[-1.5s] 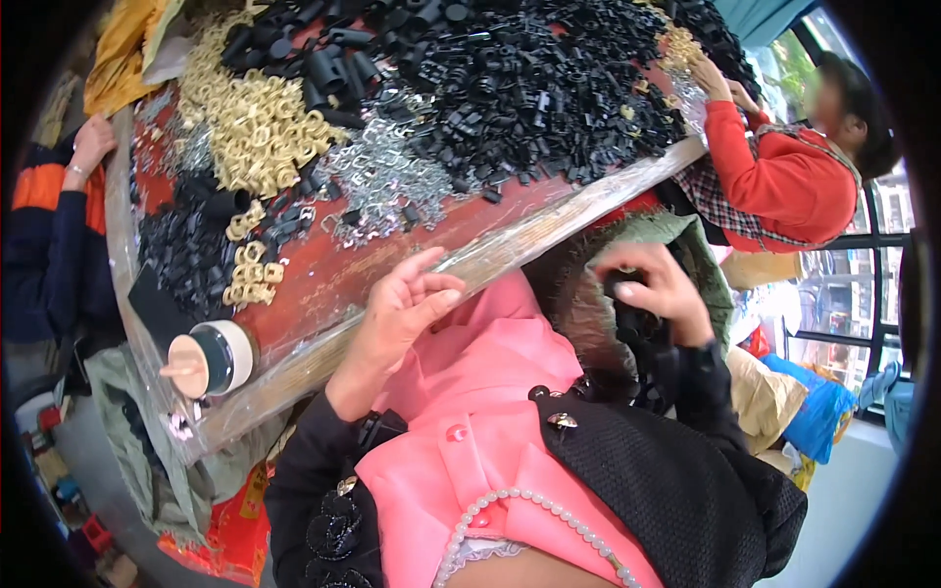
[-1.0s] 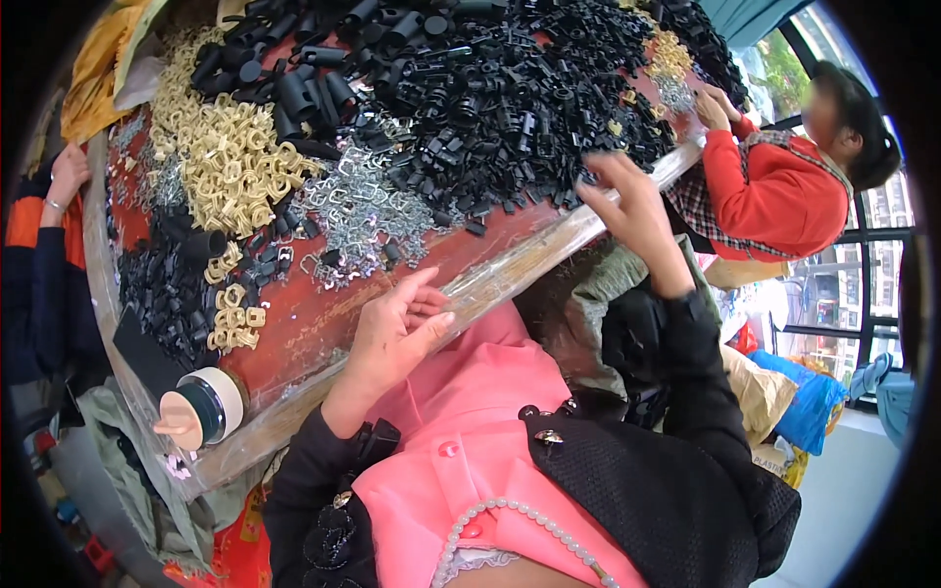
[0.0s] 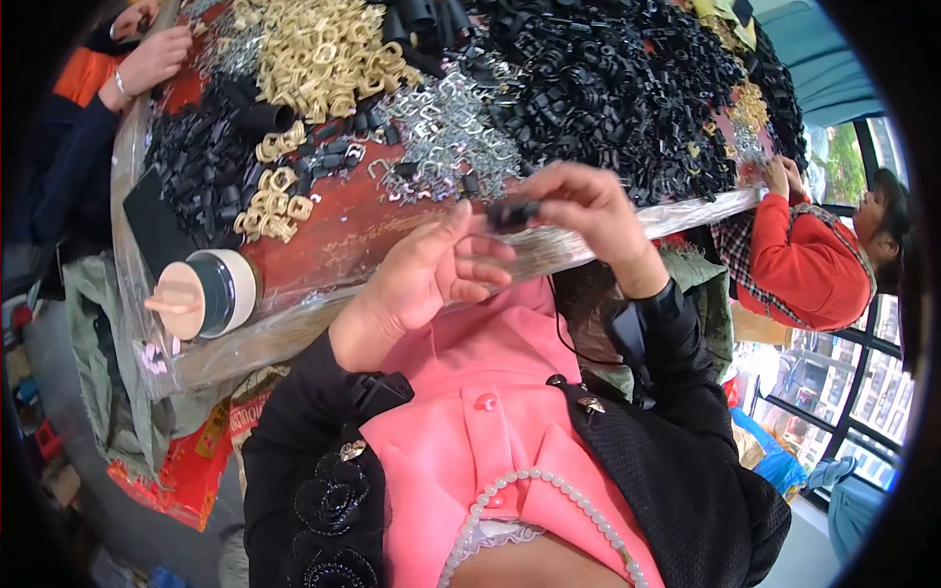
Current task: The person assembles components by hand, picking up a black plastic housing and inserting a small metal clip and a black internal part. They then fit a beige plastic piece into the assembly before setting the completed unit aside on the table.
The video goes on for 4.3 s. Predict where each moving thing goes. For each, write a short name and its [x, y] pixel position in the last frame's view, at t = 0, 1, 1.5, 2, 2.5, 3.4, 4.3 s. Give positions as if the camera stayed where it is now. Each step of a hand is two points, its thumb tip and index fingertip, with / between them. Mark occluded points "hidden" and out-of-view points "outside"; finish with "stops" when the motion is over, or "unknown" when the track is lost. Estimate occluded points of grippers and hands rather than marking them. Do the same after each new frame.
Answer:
black plastic inner part with stem: [510, 213] [417, 226] [433, 227] [433, 228] [440, 228] [447, 210] [435, 201]
left hand: [467, 219]/[493, 221] [407, 239]/[424, 226] [462, 227]/[458, 222] [458, 232]/[461, 223] [422, 223]/[456, 214] [432, 220]/[455, 209] [420, 210]/[444, 199]
right hand: [551, 192]/[542, 180] [471, 185]/[476, 191] [471, 209]/[467, 221] [475, 224]/[473, 229] [467, 240]/[460, 229] [496, 161]/[495, 150] [507, 152]/[507, 163]

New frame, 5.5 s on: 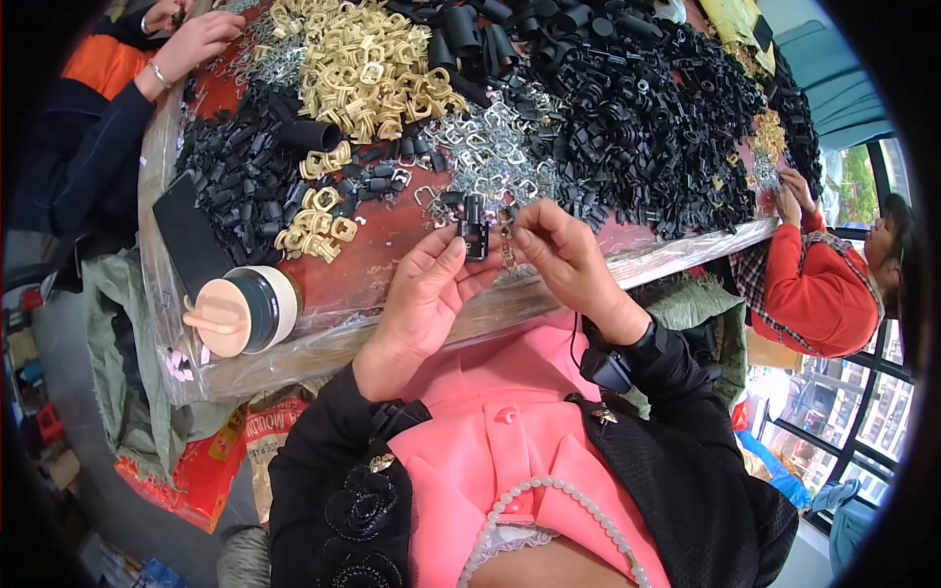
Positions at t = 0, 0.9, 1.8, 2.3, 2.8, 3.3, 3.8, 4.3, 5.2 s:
black plastic inner part with stem: [473, 229] [499, 257] [375, 290] [421, 257] [440, 243] [445, 260] [447, 262] [436, 258] [452, 234]
beige plastic piece: hidden hidden [379, 227] [451, 276] [489, 245] [448, 269] [454, 268] [440, 270] [456, 252]
small metal clip: [507, 223] [503, 270] hidden hidden hidden hidden hidden hidden hidden
small black plastic button: [451, 197] [451, 197] [451, 197] [451, 197] [451, 197] [451, 197] [451, 197] [451, 197] [475, 228]
left hand: [460, 243]/[481, 226] [487, 268]/[500, 251] [365, 320]/[384, 293] [404, 279]/[423, 249] [426, 261]/[445, 239] [429, 283]/[445, 259] [434, 279]/[450, 263] [425, 269]/[446, 262] [446, 255]/[455, 238]
right hand: [514, 236]/[519, 238] [517, 274]/[519, 268] [384, 227]/[387, 227] [457, 271]/[455, 253] [495, 242]/[499, 236] [459, 260]/[465, 262] [464, 253]/[471, 260] [448, 240]/[463, 235] [488, 224]/[472, 208]

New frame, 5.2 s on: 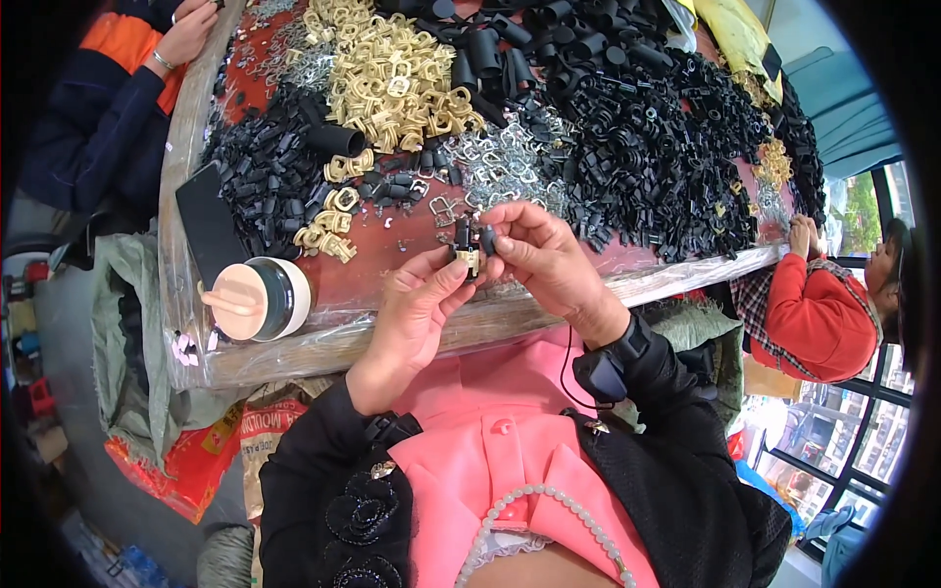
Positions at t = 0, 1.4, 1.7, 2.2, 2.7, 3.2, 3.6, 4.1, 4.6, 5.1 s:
black plastic inner part with stem: [465, 244] [465, 249] [462, 238] [462, 224] [443, 235] [489, 261] [496, 274] [487, 273] [506, 292] [514, 308]
black cylindrical plastic housing: hidden [538, 53] [518, 172] [516, 166] [667, 156] [542, 262] [536, 279] [524, 283] [544, 310] [548, 323]
beige plastic piece: [468, 262] [459, 259] [457, 252] [456, 240] [436, 246] [486, 255] [493, 267] hidden hidden hidden
left hand: [458, 263]/[467, 248] [455, 261]/[461, 250] [449, 252]/[457, 244] [444, 245]/[452, 236] [429, 246]/[438, 234] [483, 257]/[490, 244] [490, 267]/[491, 257] [503, 280]/[493, 253] [519, 311]/[484, 230] [524, 327]/[499, 256]
right hand: [499, 237]/[485, 221] [547, 87]/[556, 65] [563, 136]/[574, 106] [525, 189]/[529, 151] [640, 158]/[615, 144] [529, 286]/[530, 237] [535, 298]/[528, 257] [508, 306]/[517, 257] [561, 379]/[503, 263] [575, 386]/[506, 281]

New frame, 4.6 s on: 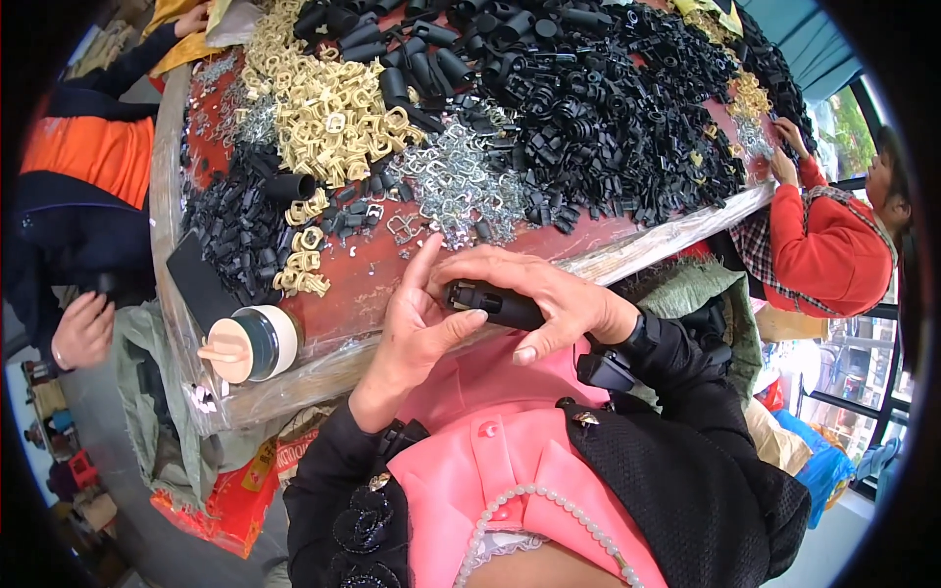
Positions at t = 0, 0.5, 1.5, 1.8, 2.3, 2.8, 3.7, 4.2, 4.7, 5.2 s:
black plastic inner part with stem: hidden hidden hidden [596, 133] [513, 290] [428, 283] [440, 276] [417, 266] [415, 272] [434, 273]
left hand: [480, 312]/[439, 238] [490, 326]/[461, 260] [513, 305]/[513, 266] [494, 295]/[490, 258] [502, 296]/[499, 255] [452, 286]/[446, 284] [469, 271]/[461, 271] [448, 257]/[444, 260] [447, 261]/[444, 266] [460, 265]/[457, 272]
right hand: [525, 374]/[449, 269] [540, 379]/[459, 285] [689, 335]/[700, 308] [606, 152]/[607, 124] [514, 301]/[512, 278] [507, 246]/[510, 240] [479, 268]/[478, 279] [461, 258]/[460, 273] [463, 264]/[464, 270] [472, 270]/[466, 280]

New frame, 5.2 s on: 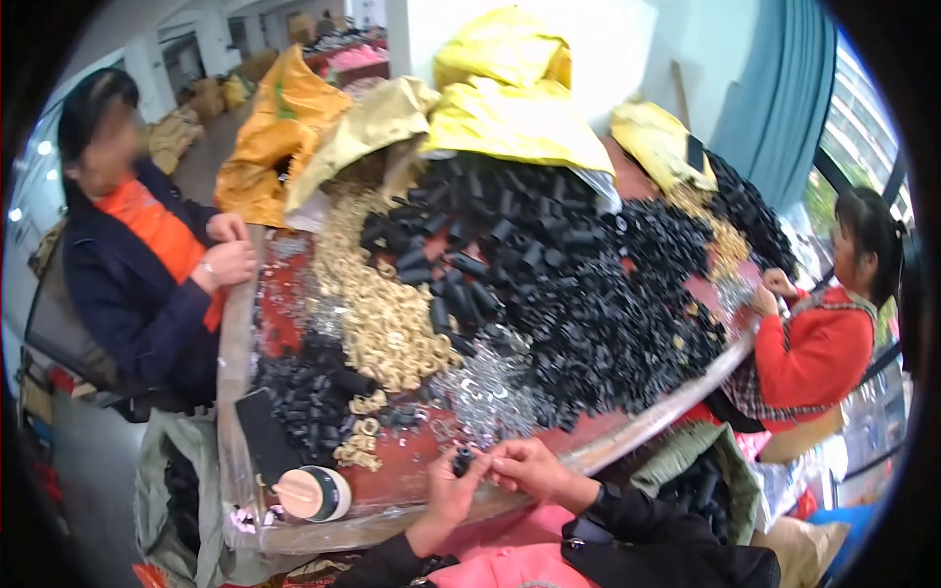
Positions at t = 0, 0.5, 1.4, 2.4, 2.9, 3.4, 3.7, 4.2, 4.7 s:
black plastic inner part with stem: [463, 462] [462, 461] [472, 455] [494, 472] [485, 451] [495, 465] [489, 466] [423, 454] [431, 453]
left hand: [483, 456]/[481, 461] [481, 457]/[481, 463] [491, 452]/[489, 456] [493, 453]/[497, 458] [469, 451]/[489, 447] [487, 471]/[504, 463] [480, 475]/[496, 467] [415, 462]/[427, 454] [421, 462]/[433, 453]
right hand: [492, 460]/[488, 467] [491, 464]/[490, 467] [502, 450]/[503, 448] [504, 468]/[508, 463] [513, 456]/[509, 449] [507, 478]/[505, 473] [498, 482]/[498, 478] [465, 393]/[453, 380] [486, 386]/[485, 381]

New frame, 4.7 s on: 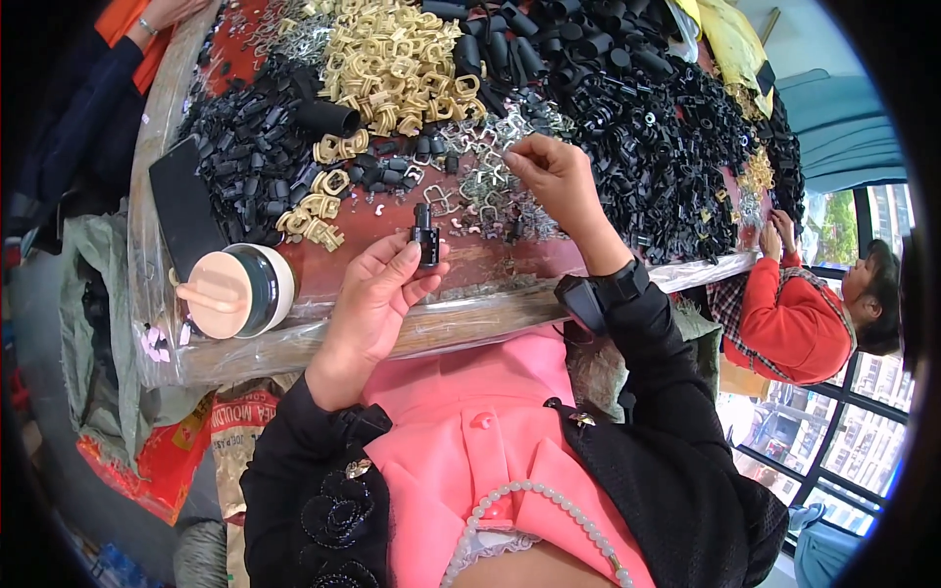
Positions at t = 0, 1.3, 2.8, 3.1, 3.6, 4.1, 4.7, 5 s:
black plastic inner part with stem: [425, 237] [471, 242] [496, 268] [500, 275] [506, 281] [484, 269] [424, 271] [430, 259]
small metal clip: [501, 154] [493, 244] [503, 282] [507, 289] [511, 298] hidden hidden hidden
left hand: [411, 247]/[426, 237] [454, 248]/[476, 244] [474, 274]/[492, 269] [478, 281]/[495, 277] [483, 290]/[503, 281] [468, 288]/[485, 273] [414, 280]/[429, 267] [418, 274]/[433, 261]
right hand: [511, 164]/[509, 158] [501, 255]/[505, 247] [507, 285]/[514, 280] [514, 292]/[522, 287] [519, 307]/[524, 298] [493, 302]/[500, 286] [393, 184]/[402, 175] [484, 172]/[487, 162]

